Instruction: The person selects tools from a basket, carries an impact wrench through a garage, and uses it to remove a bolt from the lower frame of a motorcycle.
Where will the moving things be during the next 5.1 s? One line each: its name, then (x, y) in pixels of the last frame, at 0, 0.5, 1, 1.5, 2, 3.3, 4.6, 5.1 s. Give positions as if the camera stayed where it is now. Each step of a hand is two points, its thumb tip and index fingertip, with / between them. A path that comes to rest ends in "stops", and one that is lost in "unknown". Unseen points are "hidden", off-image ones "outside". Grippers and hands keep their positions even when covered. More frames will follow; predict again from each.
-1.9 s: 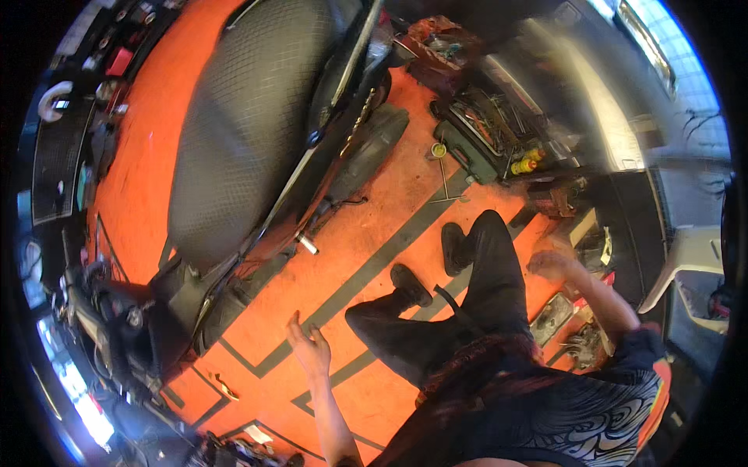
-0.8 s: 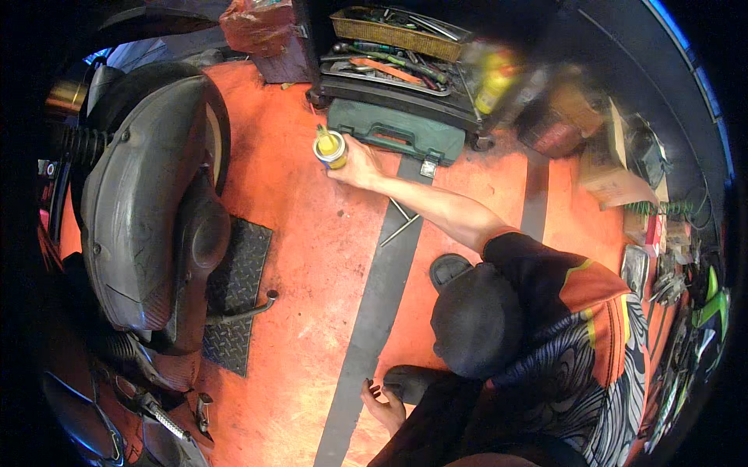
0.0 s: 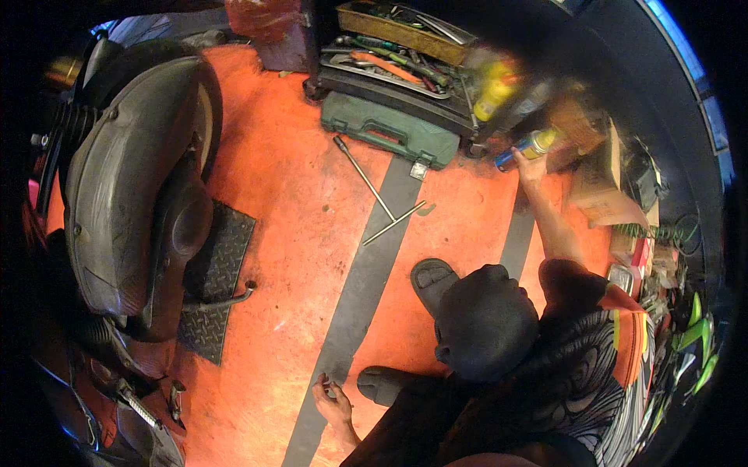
blue and yellow spray can: (526, 149) (518, 169) stops
T-handle socket wrench with dark tip: (368, 183) (361, 186) (399, 191) (418, 190) (415, 191) (417, 208) stops
left hand: (332, 383)/(323, 374) (361, 389)/(354, 382) (349, 395)/(344, 391) (348, 391)/(340, 384) (350, 391)/(344, 386) (349, 397)/(343, 393) (346, 397)/(339, 392) (344, 399)/(343, 399)
right hand: (514, 148)/(536, 144) (388, 209)/(395, 197) (423, 210)/(430, 198) (448, 209)/(450, 202) (440, 204)/(442, 199) (404, 163)/(402, 144) (446, 110)/(459, 90) (399, 151)/(397, 128)

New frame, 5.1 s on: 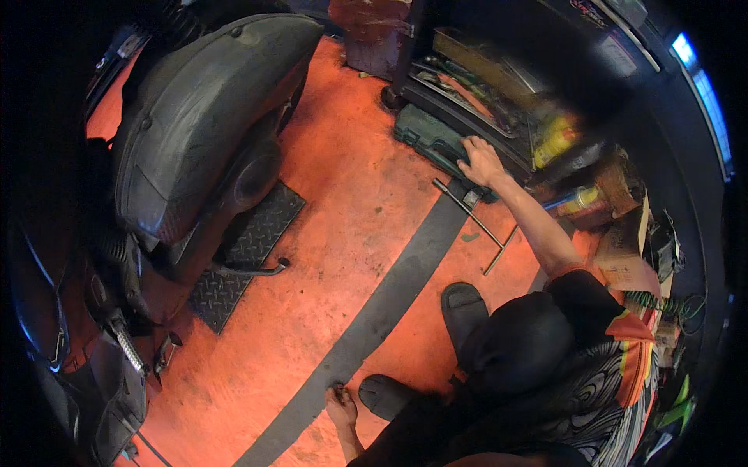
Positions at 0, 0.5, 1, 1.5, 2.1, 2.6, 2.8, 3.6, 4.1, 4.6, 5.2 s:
yellow-brown tool basket: (491, 72) (491, 72) (491, 72) (491, 72) (482, 62) (490, 77) (480, 82) (354, 325) (357, 324) (358, 321) (362, 330)
left hand: (344, 390)/(342, 390) (341, 395)/(339, 393) (336, 400)/(335, 400) (335, 396)/(333, 398) (334, 392)/(324, 388) (325, 395)/(324, 392) (327, 412)/(325, 409) (292, 377)/(290, 362) (350, 357)/(321, 347) (365, 360)/(352, 358) (384, 371)/(376, 366)
right hand: (464, 160)/(466, 139) (497, 84)/(518, 60) (495, 83)/(505, 62) (503, 73)/(512, 58) (495, 90)/(505, 55) (486, 82)/(507, 60) (483, 84)/(510, 68) (404, 311)/(364, 293) (403, 278)/(390, 266) (410, 287)/(406, 284) (407, 280)/(394, 277)

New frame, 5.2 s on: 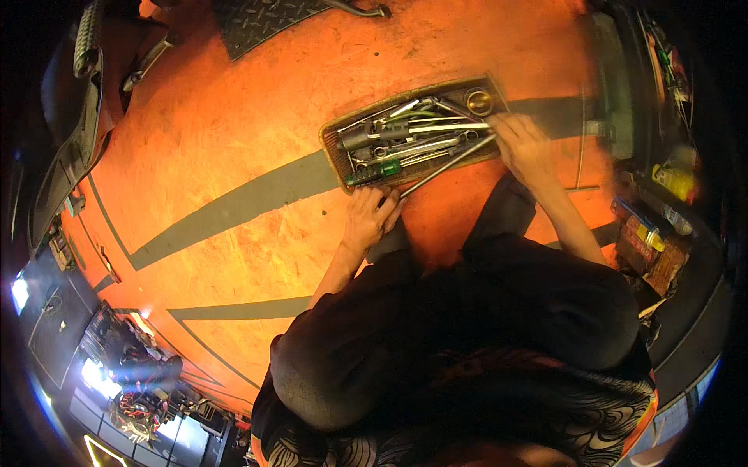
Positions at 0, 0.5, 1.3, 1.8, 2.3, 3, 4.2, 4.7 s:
long chrome T-handle socket wrench: (430, 128) (430, 128) (430, 128) (438, 153) (425, 161) (420, 139) (432, 92) (423, 143)
left hand: (400, 202)/(398, 191) (357, 181)/(346, 161) (389, 173)/(365, 136) (404, 214)/(404, 191) (385, 217)/(372, 172) (347, 162)/(327, 136) (381, 188)/(380, 172) (380, 207)/(380, 187)
right hand: (499, 133)/(492, 120) (440, 153)/(436, 129) (426, 133)/(425, 126) (465, 172)/(447, 162) (474, 171)/(455, 155) (493, 133)/(488, 114) (509, 124)/(508, 109) (471, 148)/(459, 119)

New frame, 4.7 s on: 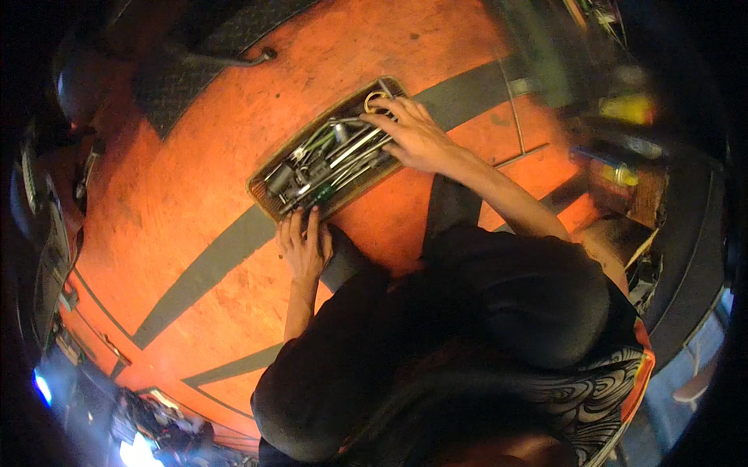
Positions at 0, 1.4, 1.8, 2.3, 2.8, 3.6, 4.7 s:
green ISKU tool case: (540, 56) (495, 53) (471, 55) (489, 48) (489, 48) (493, 51) (536, 22)
yellow-brown tool basket: (333, 152) (333, 152) (333, 152) (333, 152) (333, 152) (333, 152) (318, 157)
small L-shaped socket wrench: hidden hidden hidden hidden hidden (216, 243) (237, 213)
left hand: (326, 225)/(318, 205) (286, 169)/(274, 145) (335, 67)/(344, 37) (271, 121)/(272, 88) (230, 199)/(214, 171) (203, 225)/(217, 221) (242, 212)/(243, 207)
right hand: (396, 143)/(374, 119) (447, 100)/(458, 78) (425, 96)/(435, 77) (595, 45)/(615, 53) (604, 68)/(612, 79) (422, 77)/(429, 37) (405, 107)/(413, 108)

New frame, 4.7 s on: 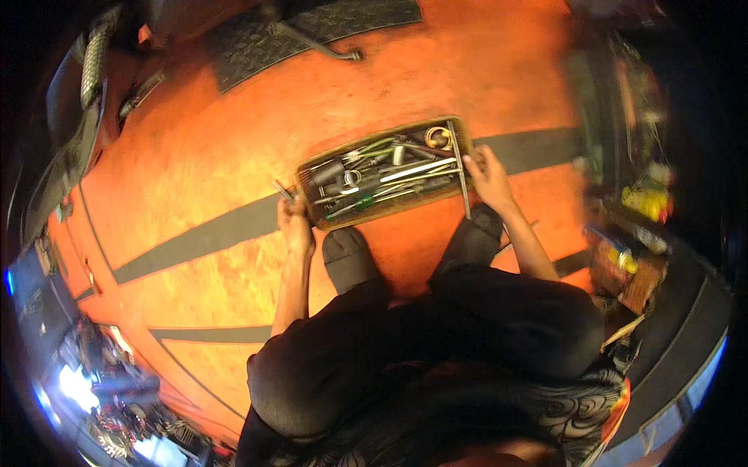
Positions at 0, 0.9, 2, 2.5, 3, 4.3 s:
yellow-brown tool basket: (385, 172) (487, 112) (529, 160) stops
small L-shaped socket wrench: (286, 193) (330, 182) (468, 182) (445, 191) (441, 197) hidden
left hand: (297, 194)/(298, 190) (335, 183)/(336, 180) (345, 199)/(343, 183) (350, 255)/(340, 227) (349, 258)/(348, 229) (318, 463)/(310, 414)
right hand: (467, 155)/(472, 157) (547, 151)/(557, 149) (458, 179)/(461, 173) (456, 208)/(465, 191) (458, 252)/(458, 233) outside/(378, 466)

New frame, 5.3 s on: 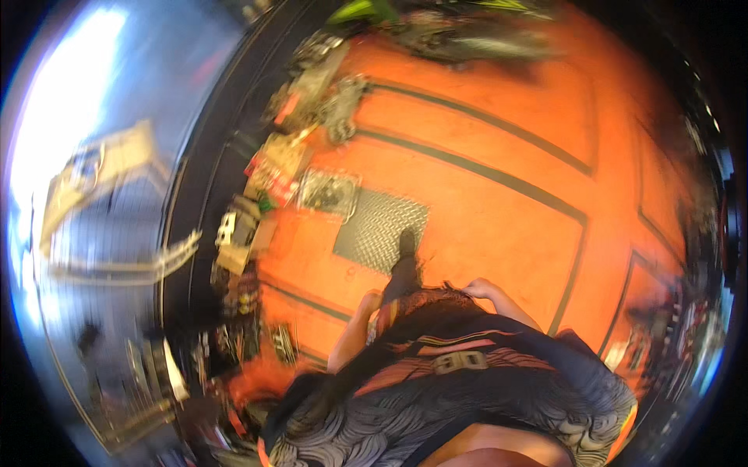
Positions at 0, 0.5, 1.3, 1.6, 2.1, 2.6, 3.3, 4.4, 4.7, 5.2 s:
left hand: (385, 294)/(382, 298) (372, 198)/(363, 198) (508, 196)/(500, 194) (555, 195)/(547, 190) (638, 268)/(633, 263) (622, 306)/(618, 301) (651, 378)/(649, 373) (669, 383)/(667, 379) (665, 368)/(664, 365) (663, 361)/(662, 359)
right hand: (459, 291)/(463, 292) (498, 292)/(497, 292) (550, 267)/(544, 269) (556, 320)/(549, 323) (535, 337)/(529, 335) (586, 393)/(579, 393) (594, 409)/(592, 409) (632, 412)/(631, 413) (644, 407)/(642, 406) (655, 387)/(649, 392)

